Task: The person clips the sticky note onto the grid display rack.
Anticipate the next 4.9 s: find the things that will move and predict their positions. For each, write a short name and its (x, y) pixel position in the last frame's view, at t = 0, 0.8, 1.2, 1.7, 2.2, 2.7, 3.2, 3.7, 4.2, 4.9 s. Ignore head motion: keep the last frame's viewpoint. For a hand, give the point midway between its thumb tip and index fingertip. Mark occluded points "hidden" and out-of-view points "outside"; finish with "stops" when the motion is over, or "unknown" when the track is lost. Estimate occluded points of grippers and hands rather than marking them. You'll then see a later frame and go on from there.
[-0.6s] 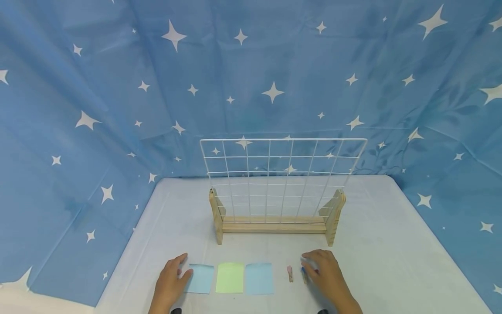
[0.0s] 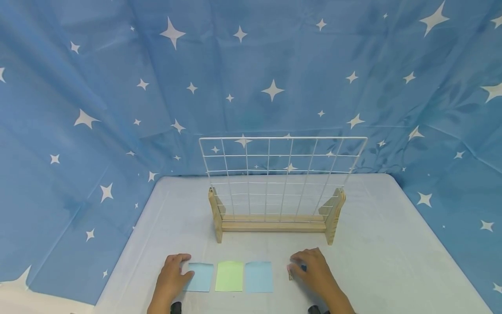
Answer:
light blue sticky note: (200, 277) (200, 277) (199, 275) (202, 263) (202, 255) (203, 253) (203, 251) (206, 249) stops
pink heart clothespin: (290, 272) (291, 270) (294, 266) (294, 259) (294, 250) (293, 246) (290, 242) (289, 240) (288, 236) (282, 233)
left hand: (195, 267) (192, 270) (189, 268) (190, 256) (190, 249) (192, 245) (192, 243) (195, 240) (197, 239) (198, 237)
right hand: (293, 266) (294, 269) (296, 265) (297, 256) (297, 250) (296, 245) (294, 242) (292, 238) (289, 233) (283, 229)

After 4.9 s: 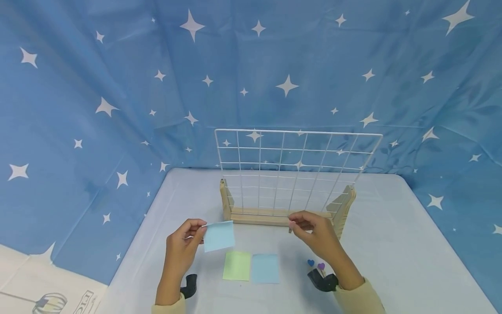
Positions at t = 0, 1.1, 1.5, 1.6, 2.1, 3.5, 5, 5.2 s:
light blue sticky note: (219, 236) (222, 230) (223, 227) (223, 227) (224, 222) (228, 213) (235, 196) (236, 194)
pink heart clothespin: (291, 227) (285, 220) (284, 217) (284, 216) (281, 215) (277, 204) (278, 187) (277, 185)
left hand: (209, 227) (212, 221) (212, 218) (211, 217) (212, 212) (217, 203) (224, 186) (225, 184)
right hand: (293, 224) (288, 216) (286, 214) (285, 214) (283, 211) (280, 201) (282, 183) (282, 182)

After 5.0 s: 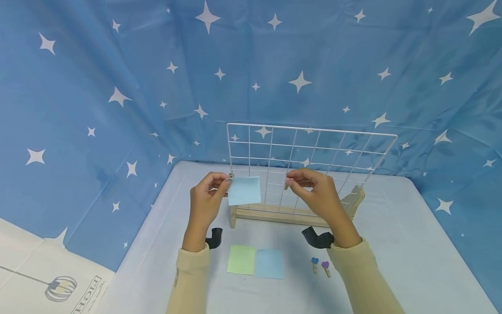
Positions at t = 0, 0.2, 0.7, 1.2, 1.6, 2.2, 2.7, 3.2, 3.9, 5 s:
light blue sticky note: (244, 191) (245, 190) (249, 185) (252, 181) (253, 178) (255, 173) (257, 169) (258, 165) (259, 162) (260, 157)
pink heart clothespin: (287, 184) (287, 183) (285, 179) (284, 174) (283, 172) (280, 169) (279, 166) (277, 163) (274, 159) (271, 148)
left hand: (233, 181) (234, 179) (238, 173) (242, 168) (244, 166) (245, 161) (248, 156) (249, 153) (250, 149) (251, 144)
right hand: (292, 180) (292, 179) (290, 176) (289, 172) (288, 170) (285, 165) (284, 162) (282, 160) (281, 155) (277, 146)

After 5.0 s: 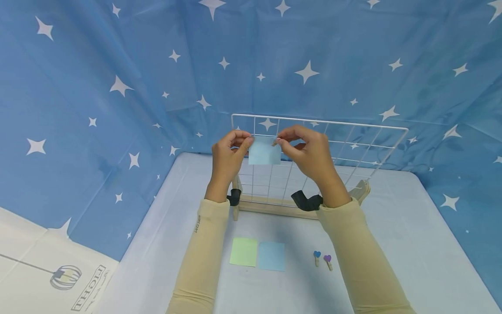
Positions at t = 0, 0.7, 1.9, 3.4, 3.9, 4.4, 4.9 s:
pink heart clothespin: (276, 142) (273, 136) (268, 132) stops
left hand: (256, 137) (255, 136) (254, 136) (248, 145) (246, 156) (247, 165) (249, 175)
right hand: (283, 140) (279, 134) (272, 130) (282, 142) (287, 153) (294, 161) (297, 172)

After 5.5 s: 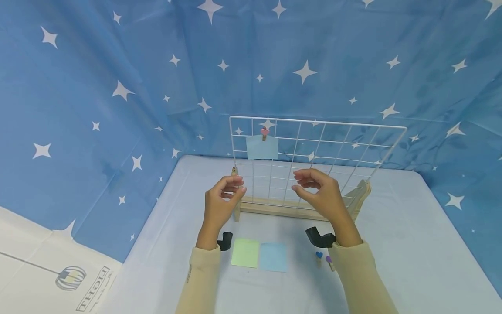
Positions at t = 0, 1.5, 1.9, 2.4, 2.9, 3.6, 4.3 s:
left hand: (248, 184) (249, 203) (249, 209) (248, 215) (247, 220) (245, 226) (243, 231)
right hand: (298, 182) (307, 202) (310, 207) (314, 213) (314, 217) (317, 225) (323, 235)

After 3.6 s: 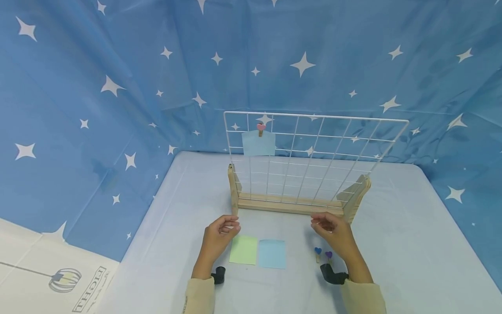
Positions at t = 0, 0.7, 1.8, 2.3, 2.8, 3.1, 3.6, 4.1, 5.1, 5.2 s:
light green sticky note: (244, 249) (244, 249) (244, 249) (244, 249) (243, 250) (243, 251) (241, 248) (242, 240) (254, 230) (254, 229)
blue heart clothespin: (318, 254) (318, 254) (318, 254) (318, 253) (317, 255) (318, 255) (320, 250) (326, 235) (328, 224) (328, 223)
left hand: (242, 223) (240, 228) (237, 237) (237, 240) (237, 240) (236, 241) (234, 238) (236, 229) (247, 218) (247, 216)
right hand: (316, 222) (322, 232) (323, 248) (322, 252) (323, 251) (322, 255) (324, 252) (329, 236) (331, 224) (332, 223)

